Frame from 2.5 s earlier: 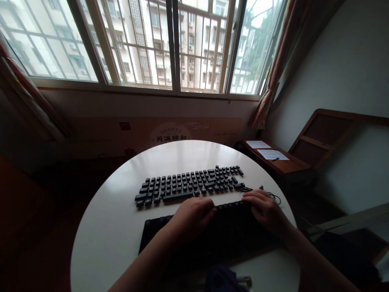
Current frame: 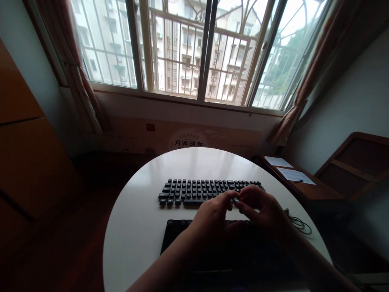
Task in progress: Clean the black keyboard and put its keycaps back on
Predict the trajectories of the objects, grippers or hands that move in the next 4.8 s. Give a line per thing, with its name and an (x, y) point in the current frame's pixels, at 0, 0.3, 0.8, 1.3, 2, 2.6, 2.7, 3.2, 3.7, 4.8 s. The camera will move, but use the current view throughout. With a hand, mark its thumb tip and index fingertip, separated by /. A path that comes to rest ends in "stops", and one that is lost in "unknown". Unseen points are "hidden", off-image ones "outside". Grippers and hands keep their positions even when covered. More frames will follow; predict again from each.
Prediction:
black keycap: (236, 199) (237, 207) (240, 208) (238, 205) (263, 208) (269, 219) (269, 220) (264, 223) (264, 223) hidden
left hand: (244, 226)/(240, 197) (239, 219)/(241, 206) (239, 214)/(240, 206) (239, 210)/(240, 204) (235, 209)/(236, 190) (232, 208)/(235, 195) (232, 208)/(235, 196) (232, 209)/(237, 204) (223, 203)/(228, 203) (158, 182)/(153, 180)
right hand: (236, 204)/(238, 198) (237, 210)/(242, 208) (247, 210)/(247, 206) (243, 211)/(241, 205) (268, 213)/(261, 210) (274, 222)/(265, 216) (274, 223)/(264, 217) (271, 226)/(264, 220) (270, 236)/(265, 221) (228, 223)/(224, 227)

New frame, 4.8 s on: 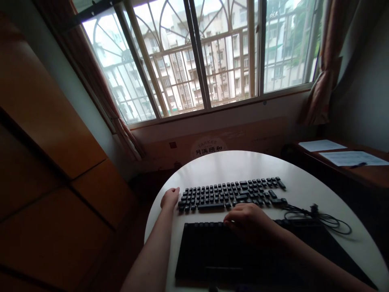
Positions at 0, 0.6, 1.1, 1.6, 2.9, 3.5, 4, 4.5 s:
black keycap: (187, 189) (187, 189) (184, 190) (181, 190) (182, 229) (187, 228) stops
left hand: (179, 191)/(176, 190) (188, 188)/(180, 195) unknown

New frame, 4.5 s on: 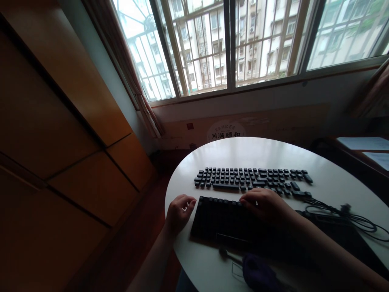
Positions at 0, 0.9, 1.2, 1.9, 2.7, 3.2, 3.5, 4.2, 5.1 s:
black keycap: hidden (201, 170) (201, 170) (203, 168) (194, 168) (209, 189) (207, 195) (205, 199) (207, 201)
left hand: (195, 201)/(196, 204) (195, 188)/(196, 192) (201, 159)/(202, 162) (204, 165)/(202, 166) (194, 167)/(194, 166) (208, 192)/(207, 189) (205, 197)/(206, 195) (204, 202)/(206, 199) (205, 203)/(207, 201)

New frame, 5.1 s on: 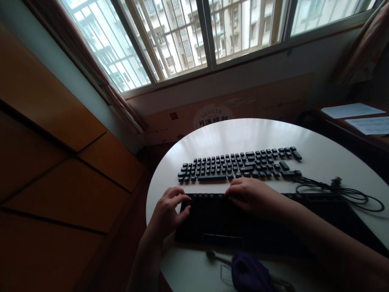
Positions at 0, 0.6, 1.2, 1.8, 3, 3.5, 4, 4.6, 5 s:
left hand: (187, 205)/(190, 201) (188, 205)/(192, 201) (184, 201)/(189, 198) (188, 208)/(191, 204) (188, 204)/(193, 201) (189, 202)/(190, 186) (186, 202)/(191, 195) (187, 202)/(191, 198) (183, 196)/(190, 198)
right hand: (232, 199)/(226, 200) (232, 199)/(226, 200) (232, 199)/(226, 201) (232, 200)/(226, 201) (232, 200)/(225, 200) (232, 200)/(225, 200) (217, 192)/(212, 194) (194, 159)/(191, 161) (194, 161)/(192, 161)

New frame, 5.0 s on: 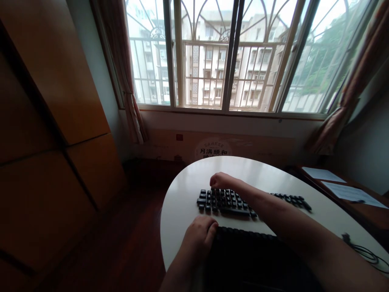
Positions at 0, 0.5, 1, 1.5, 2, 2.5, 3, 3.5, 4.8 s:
black keycap: (212, 187) (209, 182) (212, 178) (224, 227) (220, 231) (219, 234) (221, 230) (222, 229) (225, 237)
left hand: (215, 224)/(219, 228) (211, 218)/(213, 228) (209, 218)/(211, 227) (208, 217)/(211, 223) (209, 219)/(212, 224) (212, 225)/(214, 225) (223, 235)/(219, 220) (225, 238)/(220, 221) (212, 216)/(214, 218)
right hand: (214, 188)/(210, 187) (209, 186)/(210, 182) (214, 180)/(212, 181) (231, 232)/(230, 237) (230, 233)/(224, 233) (231, 237)/(219, 231) (230, 235)/(222, 229) (229, 235)/(223, 233) (231, 238)/(229, 242)

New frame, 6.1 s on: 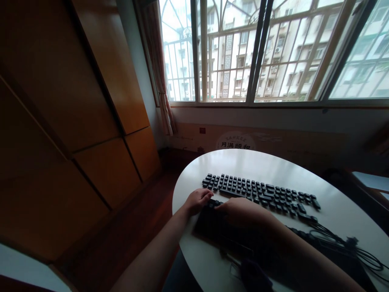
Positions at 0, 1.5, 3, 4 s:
black keycap: hidden (222, 175) (230, 199) (218, 207)
left hand: (212, 194)/(213, 197) (215, 202)/(213, 201) (211, 192)/(211, 200) (213, 194)/(211, 200)
right hand: (230, 218)/(215, 208) (223, 174)/(221, 173) (228, 203)/(227, 198) (218, 209)/(219, 213)

